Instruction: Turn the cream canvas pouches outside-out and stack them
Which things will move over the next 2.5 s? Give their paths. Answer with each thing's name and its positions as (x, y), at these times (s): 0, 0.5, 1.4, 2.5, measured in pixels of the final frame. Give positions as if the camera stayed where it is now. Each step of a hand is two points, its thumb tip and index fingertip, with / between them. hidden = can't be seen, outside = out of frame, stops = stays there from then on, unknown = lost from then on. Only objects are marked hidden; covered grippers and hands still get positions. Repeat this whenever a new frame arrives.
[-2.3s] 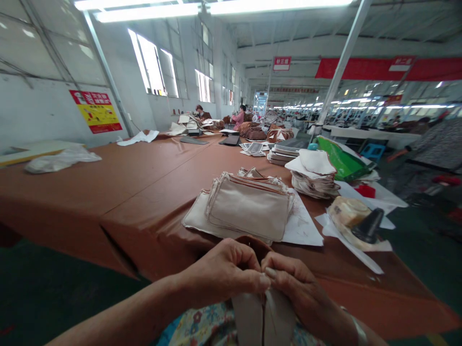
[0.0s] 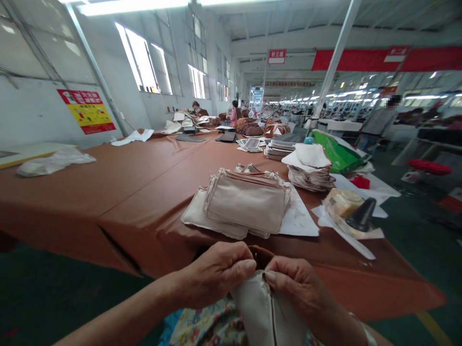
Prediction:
cream canvas pouch with brown trim: (266, 309) (256, 310) (260, 320) (262, 313)
left hand: (257, 265)/(247, 281) (260, 242)/(255, 283) (261, 291)/(253, 302) (249, 318)/(252, 294)
right hand: (265, 273)/(272, 293) (265, 278)/(261, 286) (272, 294)/(270, 291) (269, 285)/(270, 301)

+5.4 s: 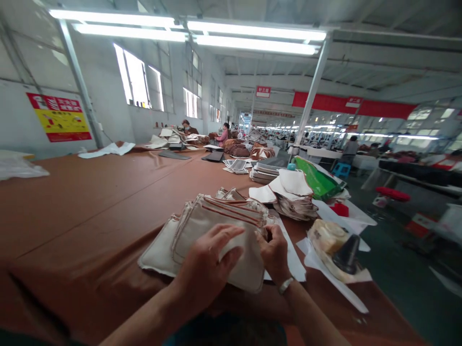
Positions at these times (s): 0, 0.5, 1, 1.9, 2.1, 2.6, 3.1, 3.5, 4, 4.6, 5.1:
cream canvas pouch with brown trim: (230, 248) (216, 252) (220, 246) (217, 254) stops
cream canvas pouch with brown trim: (160, 252) (160, 252) (174, 290) outside outside outside outside outside outside outside outside
left hand: (240, 250)/(247, 235) (253, 239)/(254, 238) unknown
right hand: (259, 232)/(264, 232) (263, 232)/(257, 229) (245, 247)/(247, 227) outside outside outside outside outside outside outside outside

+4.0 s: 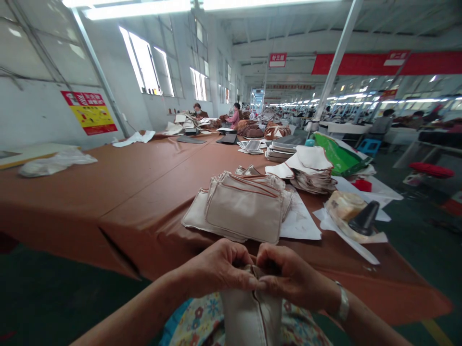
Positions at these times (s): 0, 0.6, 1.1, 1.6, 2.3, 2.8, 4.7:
cream canvas pouch with brown trim: (251, 312) (258, 314) (260, 311) (258, 319) (264, 326) (265, 327) (252, 300)
left hand: (263, 288)/(253, 279) (255, 276)/(255, 283) (259, 274)/(254, 281) (256, 292)/(253, 295) (269, 294)/(259, 306) (265, 286)/(258, 301) (197, 288)/(194, 288)
right hand: (260, 285)/(267, 277) (258, 281)/(265, 272) (260, 268)/(266, 276) (266, 280)/(260, 287) (283, 269)/(272, 280) (278, 296)/(280, 307) (289, 252)/(294, 265)

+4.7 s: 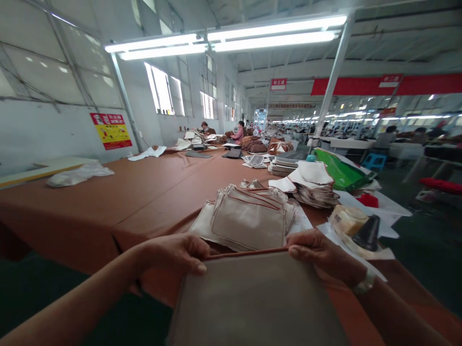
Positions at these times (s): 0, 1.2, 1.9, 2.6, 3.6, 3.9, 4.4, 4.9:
cream canvas pouch with brown trim: (256, 300) (251, 301) (261, 305) (262, 308) (260, 322) (266, 318) (260, 313) (265, 303)
left hand: (212, 274)/(208, 280) (250, 281)/(252, 277) (261, 279)/(260, 280) (264, 275)/(262, 281) (269, 283)/(258, 292) (268, 283)/(261, 293) (273, 277)/(260, 286) (267, 263)/(252, 279)
right hand: (288, 252)/(294, 266) (263, 274)/(261, 280) (268, 287)/(272, 285) (264, 272)/(270, 281) (276, 300)/(266, 301) (277, 270)/(280, 293) (271, 275)/(275, 289) (270, 267)/(275, 278)

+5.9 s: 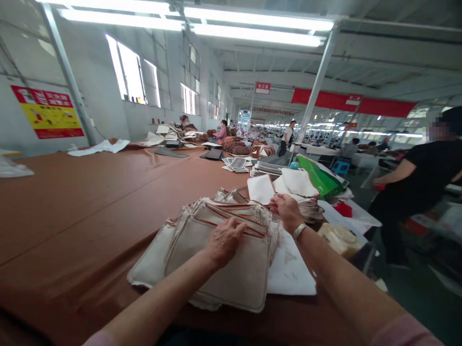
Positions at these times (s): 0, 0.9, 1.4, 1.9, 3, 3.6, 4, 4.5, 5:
cream canvas pouch with brown trim: (220, 261) (220, 249) (219, 279) stops
cream canvas pouch with brown trim: (152, 259) hidden hidden hidden hidden hidden outside outside outside
right hand: (272, 194)/(272, 192) (232, 228)/(230, 223) (190, 317)/(175, 284) outside unknown

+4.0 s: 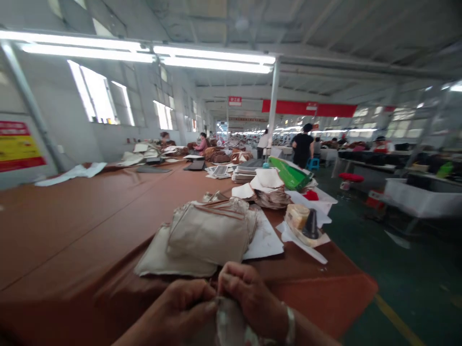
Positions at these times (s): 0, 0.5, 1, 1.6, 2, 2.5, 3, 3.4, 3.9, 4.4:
cream canvas pouch with brown trim: (231, 325) (212, 345) (214, 345) outside outside outside outside outside outside outside
right hand: (220, 278)/(223, 299) (217, 298)/(222, 309) (210, 301)/(218, 307) (216, 309)/(212, 316) (226, 329)/(211, 326) (222, 311)/(223, 338) (217, 313)/(222, 329) (218, 320)/(226, 337) (233, 290)/(233, 304) unknown

